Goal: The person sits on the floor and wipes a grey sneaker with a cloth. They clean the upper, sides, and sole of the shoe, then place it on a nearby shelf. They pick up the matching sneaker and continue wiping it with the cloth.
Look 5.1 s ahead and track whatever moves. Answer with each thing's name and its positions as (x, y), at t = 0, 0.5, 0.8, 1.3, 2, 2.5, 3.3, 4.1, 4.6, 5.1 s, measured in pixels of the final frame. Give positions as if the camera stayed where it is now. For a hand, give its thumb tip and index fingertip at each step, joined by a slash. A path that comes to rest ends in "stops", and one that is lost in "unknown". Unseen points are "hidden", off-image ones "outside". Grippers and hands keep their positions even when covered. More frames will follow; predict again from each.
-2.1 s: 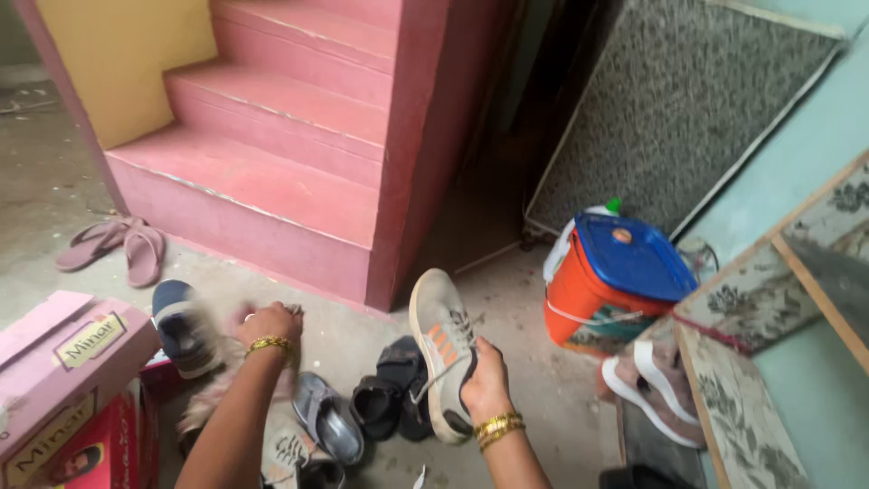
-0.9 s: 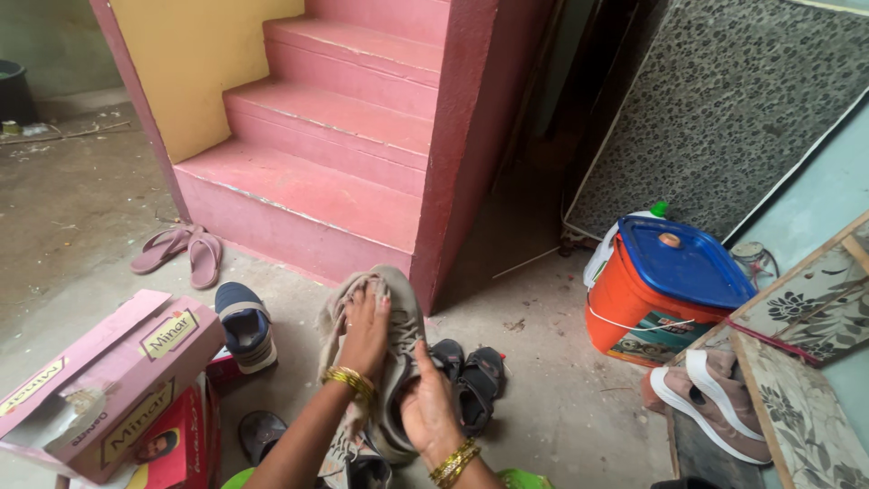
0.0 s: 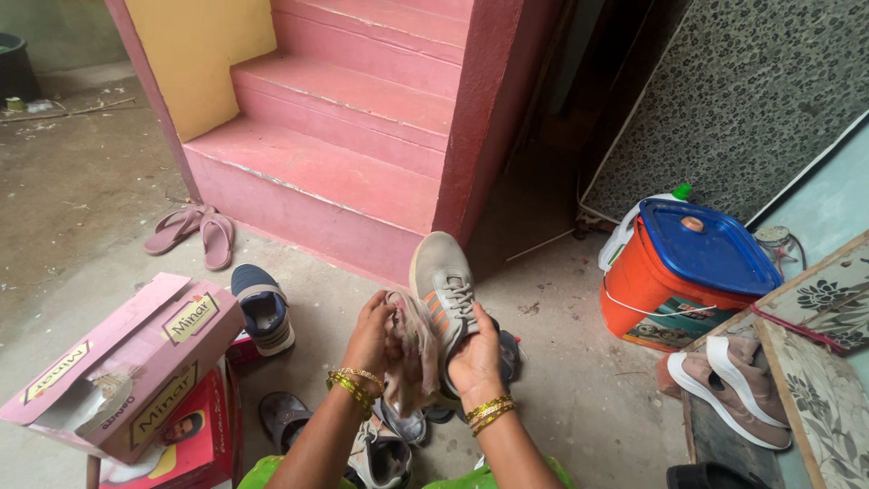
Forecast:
grey sneaker with orange stripes: (443, 306) (451, 307) (461, 317) (457, 320) (456, 319) (461, 313) (450, 321) (452, 314) (450, 310) (438, 321)
beige wiping cloth: (410, 353) (392, 350) (381, 352) (381, 367) (389, 365) (386, 373) (395, 337) (424, 347) (378, 349) (361, 336)
left hand: (387, 303)/(389, 293) (378, 306)/(383, 314) (398, 316)/(389, 319) (375, 309)/(371, 296) (398, 346)/(403, 310) (370, 329)/(371, 297) (380, 313)/(379, 279) (405, 342)/(425, 353) (341, 312)/(349, 301) (331, 297)/(346, 277)
right hand: (477, 301)/(452, 294) (492, 302)/(468, 296) (499, 307)/(477, 299) (496, 306)/(474, 300) (497, 305)/(473, 300) (504, 304)/(476, 296) (470, 296)/(461, 296) (455, 321)/(453, 313) (462, 322)/(458, 323) (470, 314)/(454, 308)

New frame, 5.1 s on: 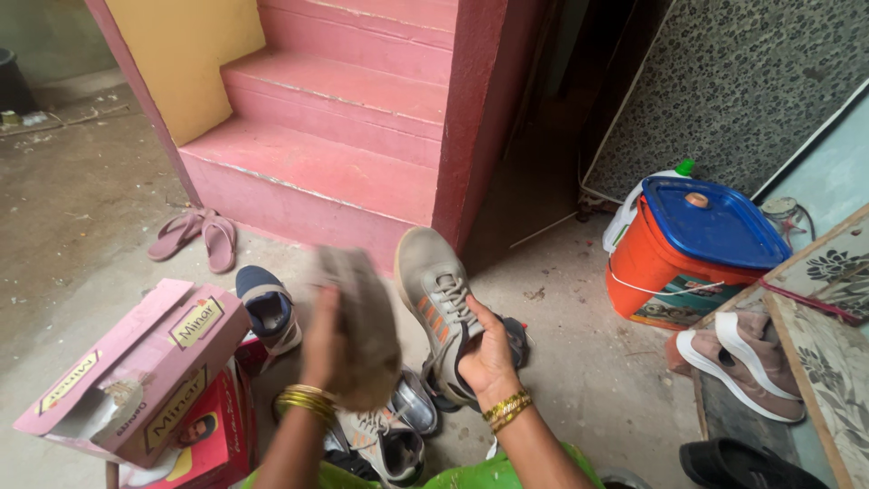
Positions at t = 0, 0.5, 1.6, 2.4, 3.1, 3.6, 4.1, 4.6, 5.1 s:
grey sneaker with orange stripes: (439, 310) (439, 318) (431, 323) (435, 311) (444, 310) (459, 300) stops
beige wiping cloth: (361, 329) (394, 302) (389, 300) (392, 296) (379, 257) (351, 369) (347, 345) (359, 330) (414, 278)
left hand: (329, 291)/(344, 271) (428, 312)/(425, 298) (401, 299)/(415, 307) (417, 303)/(409, 294) (404, 288)/(388, 274) (426, 325)/(435, 296) (418, 320)/(431, 294) (407, 317)/(424, 288) (410, 318)/(424, 290)
right hand: (471, 301)/(454, 296) (457, 317)/(433, 310) (451, 322)/(424, 318) (452, 317)/(426, 311) (428, 330)/(417, 346) (452, 312)/(441, 304) (451, 316)/(442, 327) stops

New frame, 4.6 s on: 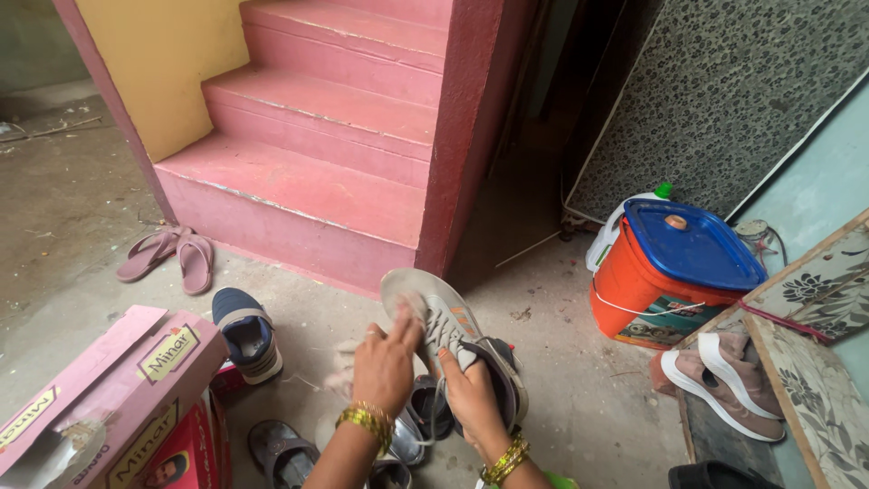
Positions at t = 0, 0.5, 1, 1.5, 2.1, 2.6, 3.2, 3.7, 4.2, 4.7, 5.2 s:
grey sneaker with orange stripes: (448, 337) (451, 341) (455, 356) (455, 355) (463, 355) (468, 358) (471, 362) (459, 340) (448, 345) (459, 336) (426, 355)
beige wiping cloth: (346, 367) (404, 311) (338, 373) (355, 300) (382, 406) (401, 402) (407, 329) (379, 388) (370, 373) (427, 382) (373, 313)
left hand: (397, 352)/(414, 321) (399, 354)/(413, 324) (395, 354)/(421, 323) (347, 338)/(364, 306) (355, 345)/(372, 317) (390, 362)/(412, 335) (388, 359)/(417, 332) (371, 345)/(384, 313) (355, 338)/(359, 302) (419, 360)/(422, 330) (373, 343)/(379, 311)
right hand: (442, 350)/(433, 361) (444, 353)/(433, 355) (427, 373)/(431, 364) (426, 396)/(426, 389) (431, 392)/(431, 395) (432, 388)/(430, 389) (428, 397)/(424, 398) (456, 362)/(455, 355) (466, 345)/(461, 331) (477, 335)/(465, 323) (445, 356)/(427, 344)

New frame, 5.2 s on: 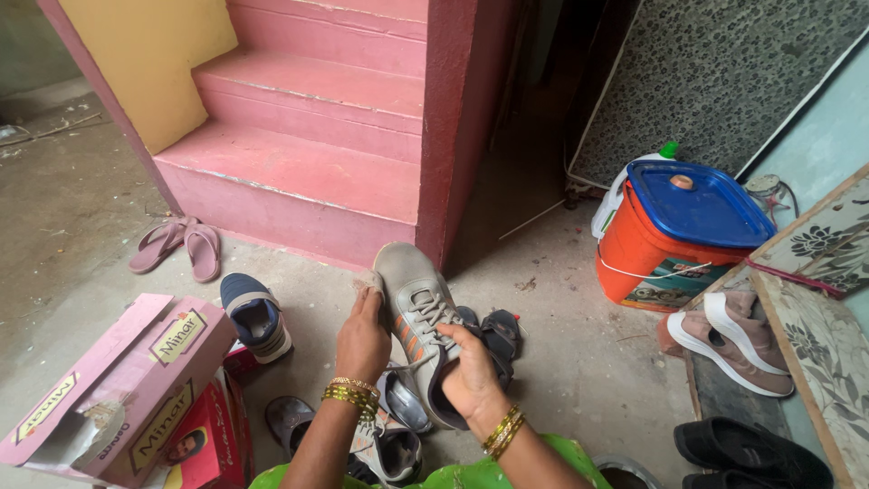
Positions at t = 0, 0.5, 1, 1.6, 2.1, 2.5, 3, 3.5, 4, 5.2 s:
grey sneaker with orange stripes: (422, 326) (466, 300) (426, 331) (469, 288) (465, 287) (455, 302) (446, 336) (454, 336) (444, 334) (459, 342)
beige wiping cloth: (369, 288) (454, 409) (386, 305) (431, 341) (420, 415) (381, 408) (395, 410) (414, 320) (386, 413) (420, 374)
left hand: (370, 317)/(375, 286) (431, 368)/(441, 335) (390, 340)/(394, 310) (463, 394)/(432, 335) (462, 371)/(417, 322) (441, 351)/(400, 306) (423, 328)/(419, 317) (442, 345)/(430, 331) (399, 317)/(400, 314) (430, 327)/(432, 323)
right hand: (441, 325)/(424, 315) (490, 299)/(474, 289) (452, 322)/(432, 317) (497, 296)/(480, 285) (490, 292)/(464, 293) (432, 368)/(446, 311) (437, 361)/(438, 316) (444, 320)/(448, 309) (420, 348)/(421, 314) (453, 325)/(453, 311)

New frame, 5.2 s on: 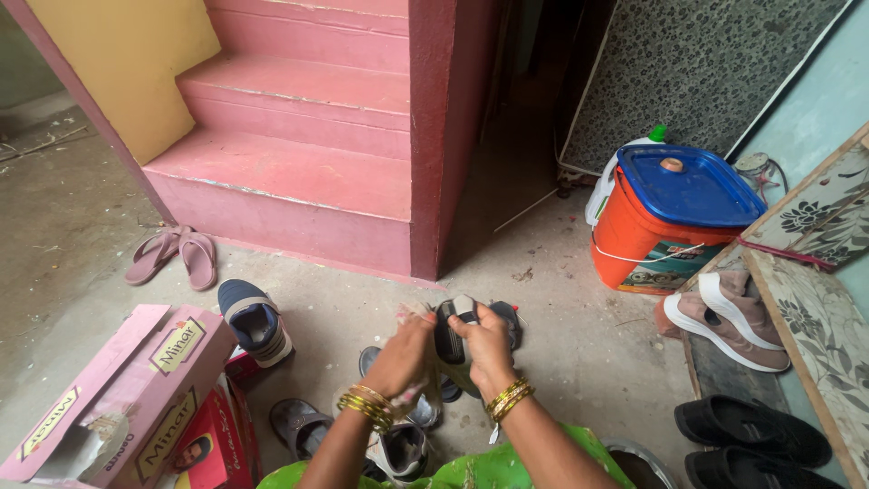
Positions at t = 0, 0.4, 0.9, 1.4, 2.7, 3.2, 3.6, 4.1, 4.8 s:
grey sneaker with orange stripes: (456, 334) (451, 338) (453, 314) (438, 318) (446, 300) (470, 307) (497, 318) (481, 341) (480, 334)
beige wiping cloth: (418, 367) (404, 308) (415, 386) (409, 387) (416, 358) (412, 297) (414, 293) (428, 304) (434, 307)
left hand: (426, 320)/(429, 317) (428, 314)/(425, 318) (377, 301)/(401, 299) (355, 293)/(422, 290) (374, 299)/(406, 297) (450, 332)/(423, 301) (436, 330)/(423, 301) (419, 320)/(431, 305) (460, 355)/(445, 322)
right hand: (449, 318)/(450, 303) (462, 298)/(446, 304) (450, 306)/(434, 302) (474, 290)/(448, 288) (479, 283)/(454, 285) (470, 285)/(452, 296) (450, 299)/(467, 345) (430, 329)/(445, 367) (485, 291)/(456, 306)

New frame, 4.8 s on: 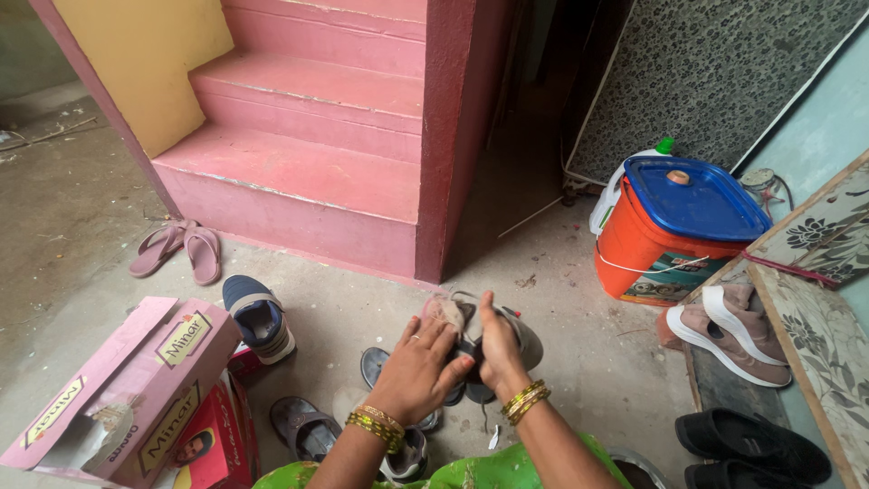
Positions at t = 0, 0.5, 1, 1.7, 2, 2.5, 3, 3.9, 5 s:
grey sneaker with orange stripes: (486, 340) (488, 348) (456, 371) (471, 360) (464, 363) (474, 360) (475, 360) (486, 356) (491, 363)
beige wiping cloth: (443, 312) (423, 305) (396, 404) (449, 317) (442, 320) (417, 401) (462, 321) (419, 405) (481, 325)
left hand: (468, 360)/(453, 328) (442, 342)/(429, 313) (428, 313)/(403, 280) (450, 347)/(457, 312) (444, 342)/(453, 314) (441, 329)/(442, 325) (456, 325)/(460, 310) (437, 334)/(440, 328) (476, 347)/(480, 316)
right hand: (492, 297)/(462, 311) (449, 327)/(431, 342) (438, 326)/(425, 335) (490, 300)/(461, 308) (470, 307)/(448, 316) (458, 318)/(435, 332) (487, 306)/(466, 315) (451, 322)/(441, 354) (501, 308)/(482, 316)

